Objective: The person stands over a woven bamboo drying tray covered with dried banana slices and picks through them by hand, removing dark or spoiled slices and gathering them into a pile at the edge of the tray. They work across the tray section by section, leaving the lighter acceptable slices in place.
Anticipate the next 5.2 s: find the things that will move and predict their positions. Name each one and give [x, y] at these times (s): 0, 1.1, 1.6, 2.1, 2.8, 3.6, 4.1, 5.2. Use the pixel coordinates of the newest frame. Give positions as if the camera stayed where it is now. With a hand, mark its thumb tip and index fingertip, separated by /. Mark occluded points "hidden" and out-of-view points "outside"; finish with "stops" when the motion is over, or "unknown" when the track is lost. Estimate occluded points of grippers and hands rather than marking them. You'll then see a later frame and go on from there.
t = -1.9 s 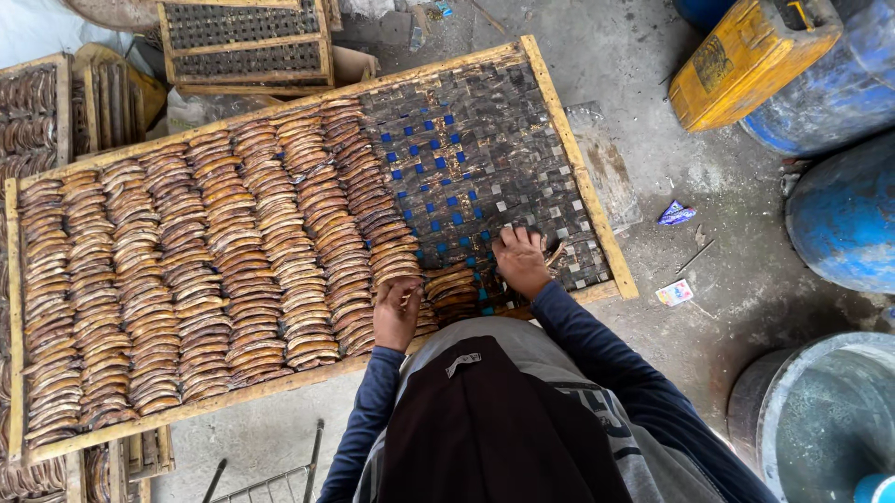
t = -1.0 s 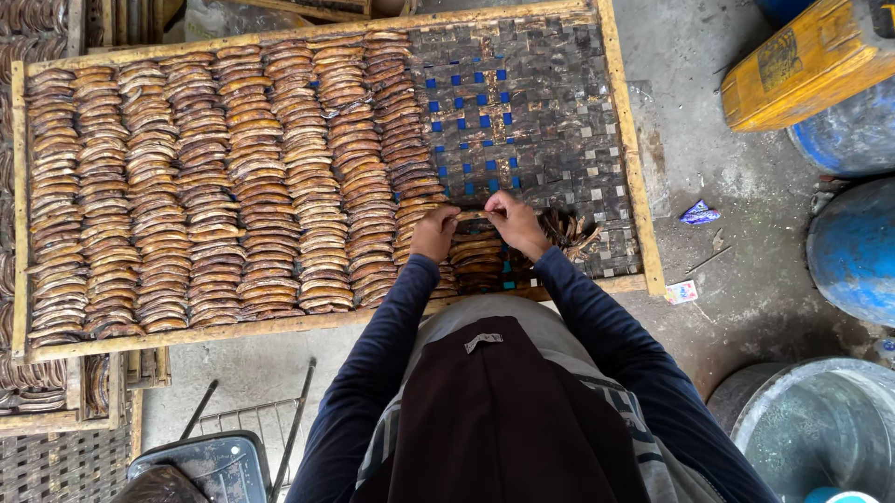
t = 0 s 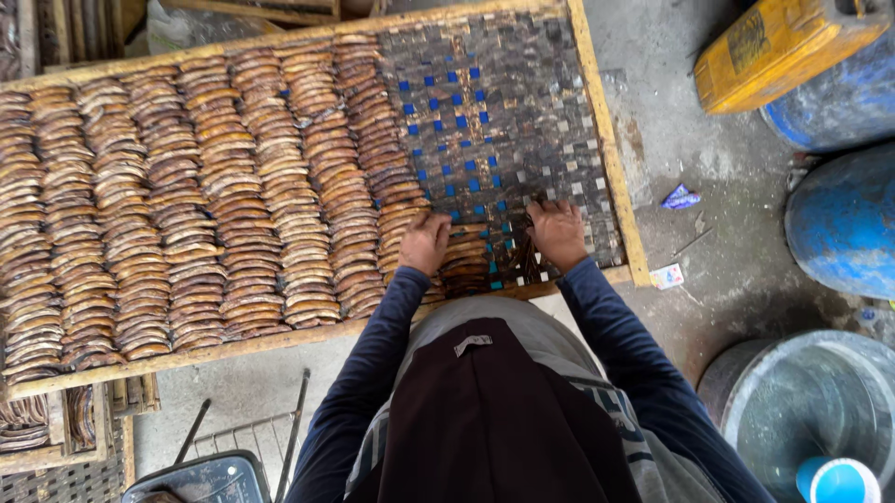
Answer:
thin brown banana slice: hidden hidden [571, 225] [572, 224] [461, 211] stops
left hand: [447, 224]/[448, 219] [440, 218]/[436, 215] [429, 220]/[429, 211] [471, 230]/[471, 224] [465, 213]/[464, 207] [436, 210]/[439, 201] [452, 218]/[451, 213] [440, 200]/[439, 196]
right hand: [532, 228]/[536, 213] [462, 216]/[465, 208] [567, 221]/[561, 213] [562, 230]/[564, 224] [468, 214]/[461, 196] [482, 200]/[483, 196] [527, 221]/[542, 209] [460, 199]/[461, 196]

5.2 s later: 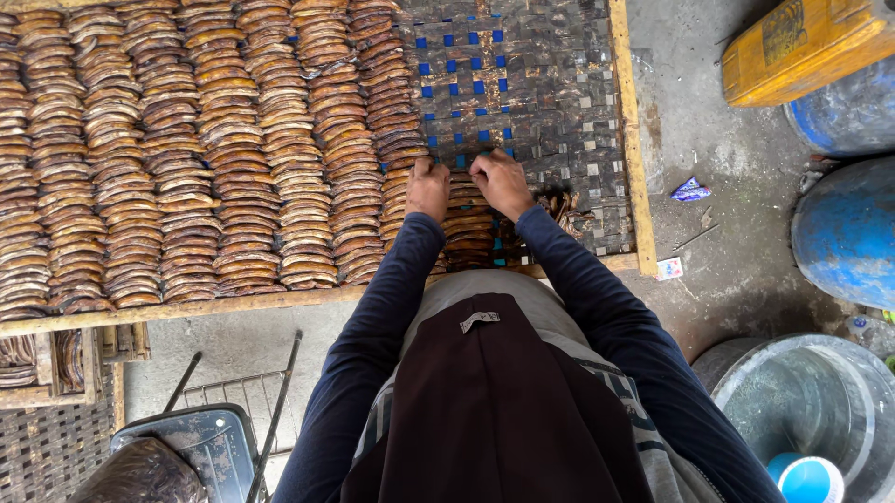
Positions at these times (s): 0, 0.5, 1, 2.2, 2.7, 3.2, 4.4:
long brown banana slice: hidden hidden hidden hidden hidden [523, 226] [445, 158]
left hand: [449, 169]/[449, 165] [453, 172]/[454, 164] [474, 189]/[474, 182] [451, 165]/[451, 163] [461, 176]/[459, 173] [471, 187]/[470, 181] [418, 162]/[413, 157]
right hand: [470, 170]/[471, 166] [528, 209]/[549, 197] [538, 205]/[539, 191] [501, 157]/[500, 154] [544, 220]/[559, 199] [533, 223]/[535, 218] [459, 142]/[459, 138]

